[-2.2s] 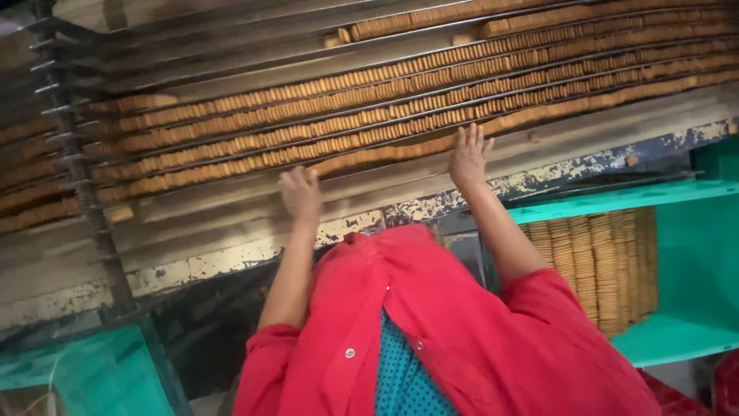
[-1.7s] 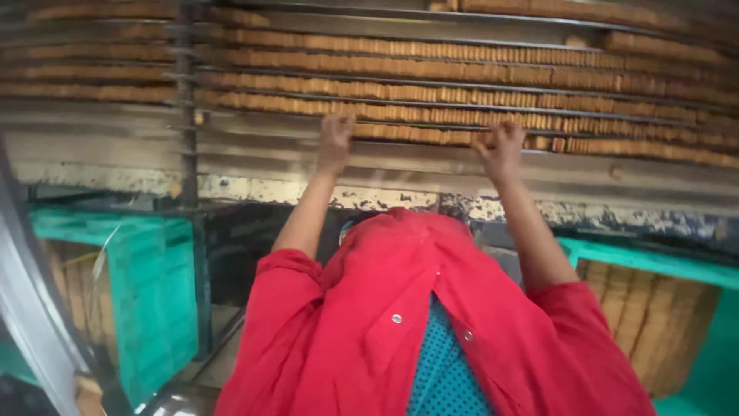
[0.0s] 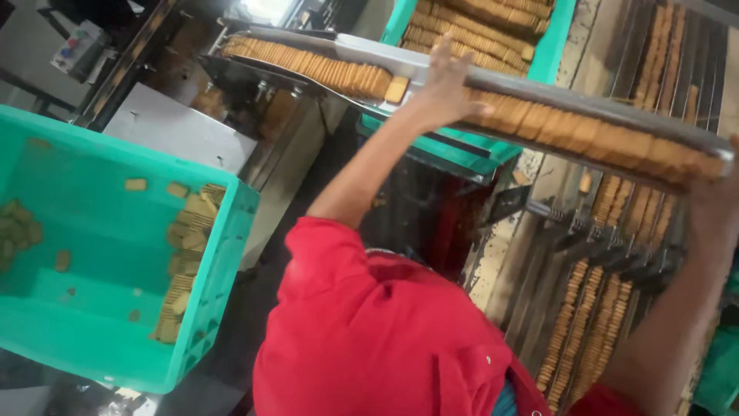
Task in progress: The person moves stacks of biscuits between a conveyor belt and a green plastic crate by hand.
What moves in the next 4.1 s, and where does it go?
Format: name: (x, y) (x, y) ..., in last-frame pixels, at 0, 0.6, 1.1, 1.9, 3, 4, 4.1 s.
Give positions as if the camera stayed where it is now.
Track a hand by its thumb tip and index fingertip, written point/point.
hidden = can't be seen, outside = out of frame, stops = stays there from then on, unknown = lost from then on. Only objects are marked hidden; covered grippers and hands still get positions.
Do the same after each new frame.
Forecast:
long stack of biscuits: (583, 136) (488, 99) hidden hidden hidden hidden hidden
long stack of biscuits: hidden hidden hidden outside outside (590, 134) (580, 138)
left hand: (491, 111)/(471, 51) (398, 81)/(371, 52) (530, 366)/(557, 365) (484, 409)/(506, 414) (580, 368)/(613, 364) (517, 117)/(500, 65) (515, 115)/(496, 66)

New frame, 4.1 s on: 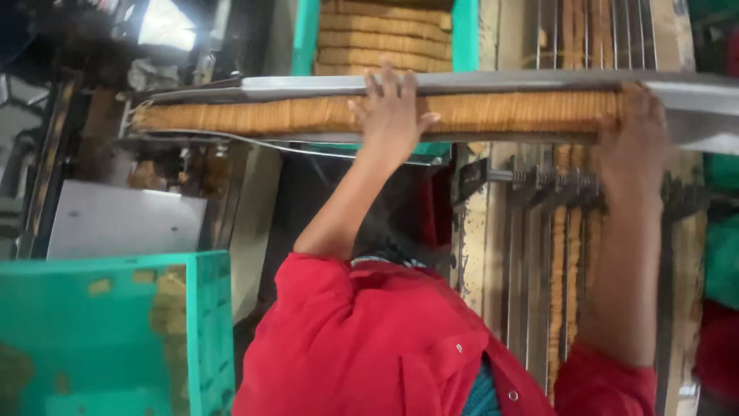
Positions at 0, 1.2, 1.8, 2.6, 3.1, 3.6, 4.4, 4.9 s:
long stack of biscuits: hidden outside outside outside (632, 302) (604, 111) (512, 104) (491, 101)
left hand: (437, 110)/(404, 66) outside (512, 395)/(541, 404) outside (572, 283)/(591, 262) (502, 119)/(476, 67) (676, 60)/(678, 53) (627, 45)/(622, 45)
right hand: (613, 117)/(635, 87) outside outside outside (692, 376)/(722, 370) outside (644, 134)/(667, 99) (618, 126)/(643, 98)

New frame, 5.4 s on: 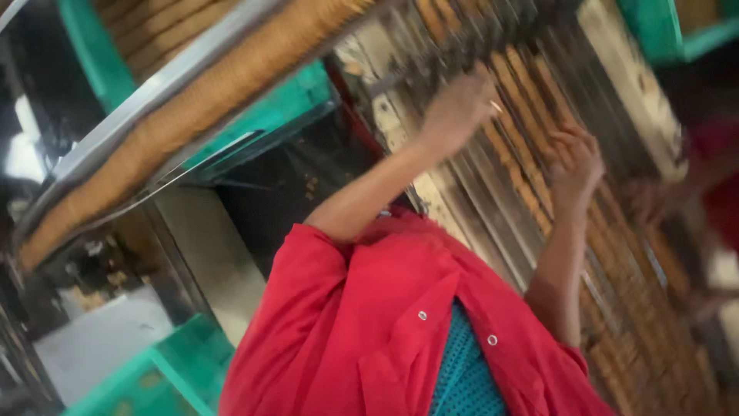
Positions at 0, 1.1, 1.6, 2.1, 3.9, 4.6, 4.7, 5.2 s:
long stack of biscuits: hidden (603, 382) (552, 302) (544, 306) outside hidden hidden hidden
left hand: (500, 107)/(496, 80) (556, 347)/(581, 328) (514, 256)/(538, 239) (525, 282)/(537, 268) (302, 135)/(286, 112) outside outside (181, 407)/(182, 404)
right hand: (564, 149)/(561, 144) outside (598, 375)/(609, 373) (566, 348)/(582, 343) outside (143, 370)/(126, 380) (144, 360)/(141, 358) (172, 325)/(164, 323)

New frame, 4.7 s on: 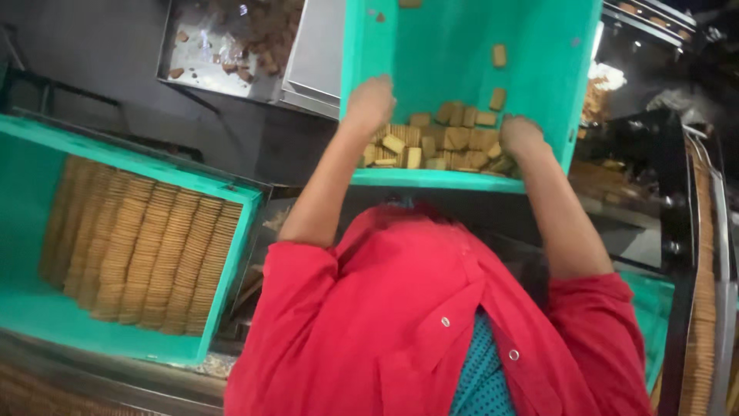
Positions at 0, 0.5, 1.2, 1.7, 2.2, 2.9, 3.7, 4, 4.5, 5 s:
small handful of biscuits: hidden hidden (527, 166) (639, 221) outside outside hidden hidden hidden hidden
left hand: (391, 97)/(384, 86) (449, 125)/(449, 124) (511, 160)/(511, 150) (636, 201)/(653, 196) outside outside (395, 97)/(391, 93) (380, 114)/(372, 104) (378, 118)/(371, 114) (386, 123)/(386, 118)
right hand: (506, 126)/(507, 120) (498, 146)/(503, 139) (528, 171)/(532, 158) (649, 231)/(640, 208) outside outside unknown

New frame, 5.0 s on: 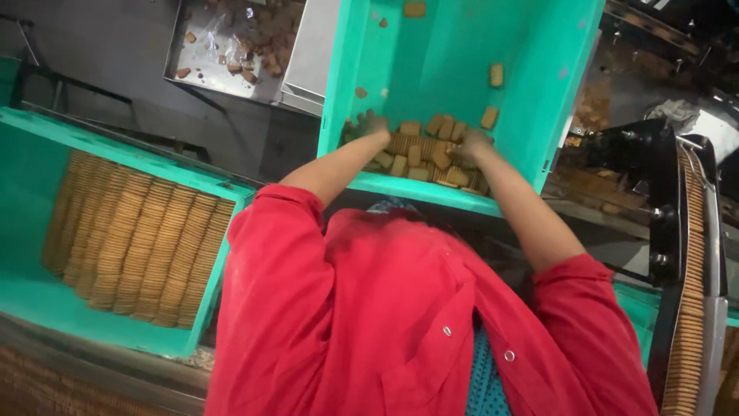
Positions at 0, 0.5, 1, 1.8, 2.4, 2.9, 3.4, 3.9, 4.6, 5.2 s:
long stack of biscuits: (423, 148) (428, 146) (438, 115) outside outside outside outside outside hidden hidden
left hand: (384, 130)/(384, 124) (393, 136)/(391, 127) (406, 120)/(402, 96) outside outside (676, 335)/(708, 322) (710, 397)/outside outside outside outside
right hand: (448, 150)/(464, 140) (455, 155)/(463, 143) (471, 142)/(487, 122) outside outside outside outside outside outside outside

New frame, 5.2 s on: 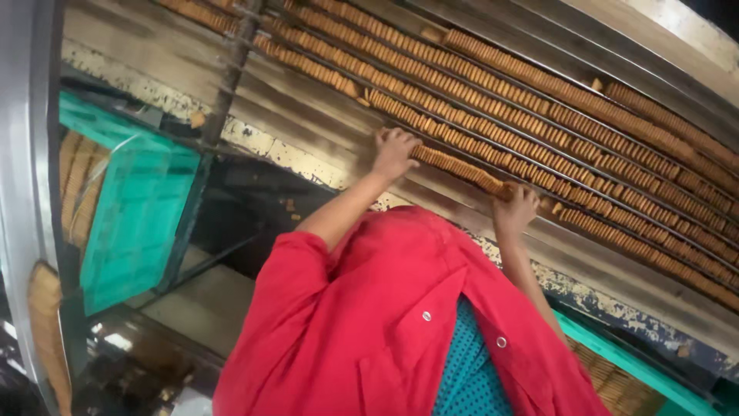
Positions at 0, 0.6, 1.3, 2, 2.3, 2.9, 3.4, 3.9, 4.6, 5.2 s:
long stack of biscuits: (458, 169) (330, 100) (35, 129) (34, 265) hidden hidden hidden hidden hidden hidden
long stack of biscuits: hidden hidden hidden hidden hidden (591, 221) (524, 193) (518, 183) (32, 25) (30, 149)
left hand: (414, 161)/(419, 137) (297, 132)/(276, 109) (38, 207)/outside (202, 234)/(167, 217) (408, 196)/(403, 169) (520, 209)/(523, 175) (453, 173)/(469, 154) (475, 181)/(478, 161) (39, 126)/outside (23, 270)/outside
right hand: (491, 192)/(508, 177) (439, 84)/(451, 71) outside (250, 199)/(229, 182) (423, 222)/(424, 207) (625, 252)/(677, 248) (574, 217)/(595, 210) (549, 206)/(570, 189) outside (24, 13)/(26, 4)

